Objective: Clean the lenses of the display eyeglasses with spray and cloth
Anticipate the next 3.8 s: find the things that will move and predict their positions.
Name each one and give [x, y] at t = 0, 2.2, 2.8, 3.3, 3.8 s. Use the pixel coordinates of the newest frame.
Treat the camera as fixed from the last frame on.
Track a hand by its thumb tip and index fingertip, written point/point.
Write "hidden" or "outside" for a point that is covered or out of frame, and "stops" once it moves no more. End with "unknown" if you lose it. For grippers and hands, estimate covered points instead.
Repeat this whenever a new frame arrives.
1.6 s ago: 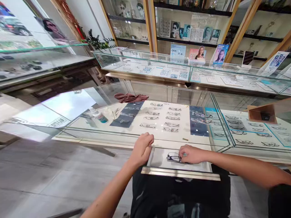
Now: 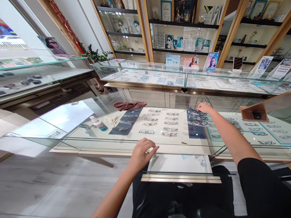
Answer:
thin dark-framed eyeglasses: hidden hidden [175, 123] [161, 160] [192, 111]
left hand: [157, 145]/[154, 150] [149, 151]/[150, 155] [150, 147]/[150, 150] [149, 142]/[149, 147] [146, 142]/[147, 144]

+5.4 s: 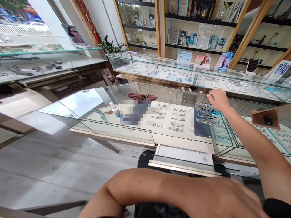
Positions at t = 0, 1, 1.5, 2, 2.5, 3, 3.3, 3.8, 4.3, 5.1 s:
bunch of two thin-framed eyeglasses: [176, 127] [176, 127] [176, 127] [176, 127] [176, 126] [176, 125] [175, 126] [172, 150] [169, 149] [179, 112]
left hand: outside [157, 147]/[157, 149] [157, 147]/[157, 149] [158, 147]/[157, 150] [164, 147]/[155, 153] [165, 151]/[154, 154] [157, 150]/[157, 152] [140, 149]/[136, 151] [127, 157]/[122, 159] [138, 167]/[134, 173]
right hand: [208, 94]/[207, 96] [187, 141]/[188, 138] [185, 137]/[185, 137] [181, 140]/[183, 136] [176, 133]/[175, 130] [178, 128]/[176, 123] [178, 127]/[175, 125] [178, 152]/[173, 148] [176, 150]/[168, 145] [185, 112]/[182, 109]

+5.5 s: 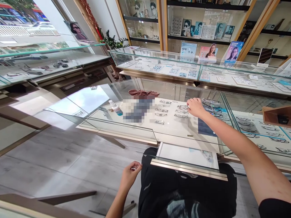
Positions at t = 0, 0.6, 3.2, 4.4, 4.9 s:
thin metal-framed eyeglasses: [181, 116] [181, 116] hidden [182, 106] [186, 100]
left hand: [142, 163]/[139, 168] [143, 163]/[138, 169] [136, 170]/[134, 174] [150, 118]/[148, 119] [150, 119]/[149, 120]
right hand: [189, 108]/[187, 106] [189, 110]/[189, 112] unknown

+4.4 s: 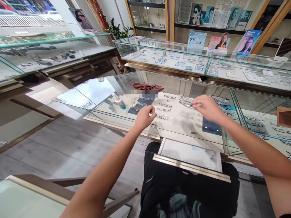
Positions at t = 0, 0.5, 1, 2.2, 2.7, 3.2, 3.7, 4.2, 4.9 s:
thin metal-framed eyeglasses: [187, 102] [191, 95] stops
thin metal-framed eyeglasses: hidden hidden hidden [184, 114] [184, 113] [183, 111] [171, 138] [191, 92] [195, 92]
left hand: [154, 113]/[152, 114] [154, 114]/[153, 115] [154, 114]/[153, 115] [151, 115]/[147, 119] [147, 117]/[146, 120] [150, 117]/[149, 120] [153, 114]/[153, 116] [155, 111]/[155, 114] [158, 110]/[155, 115]
right hand: [192, 106]/[189, 109] [195, 96]/[193, 98] [194, 96]/[193, 98] [174, 118]/[175, 116] unknown

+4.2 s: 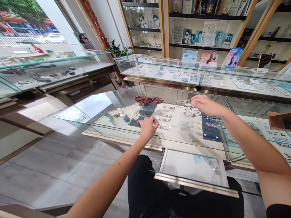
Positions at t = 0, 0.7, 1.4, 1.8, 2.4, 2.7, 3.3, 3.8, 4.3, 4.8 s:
bunch of light-framed eyeglasses: [165, 120] [165, 120] [165, 120] [165, 120] [165, 120] [165, 120] [166, 119] [165, 122] [163, 124] [163, 156]
white drawer with gold front: hidden hidden hidden hidden [120, 145] [123, 152] [126, 153] stops
left hand: [156, 121]/[156, 124] [159, 120]/[157, 125] [162, 121]/[155, 125] [149, 131]/[149, 132] [139, 148]/[138, 150] [141, 142]/[140, 144] [140, 146]/[141, 147] stops
right hand: [190, 102]/[188, 106] [190, 99]/[192, 102] [183, 168]/[179, 160] [190, 163]/[187, 161] [164, 142]/[160, 133] [164, 144]/[159, 144] [166, 128]/[166, 121] [166, 124]/[166, 120] [165, 125]/[164, 123] [173, 157]/[170, 153]

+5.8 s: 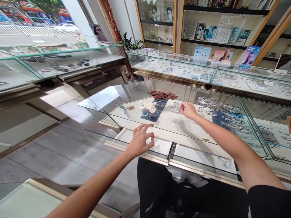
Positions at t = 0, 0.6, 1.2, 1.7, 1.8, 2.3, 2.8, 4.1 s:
left hand: [151, 139]/[152, 141] [151, 139]/[152, 141] [151, 139]/[152, 141] [152, 139]/[153, 140] [152, 139]/[153, 140] [152, 138]/[153, 141] [151, 139]/[152, 140] [149, 142]/[147, 146]
right hand: [182, 110]/[180, 109] [183, 108]/[180, 107] [183, 107]/[180, 106] [181, 106]/[182, 109] [182, 106]/[182, 109] [185, 102]/[184, 107] [182, 108]/[182, 110] [174, 153]/[173, 152]

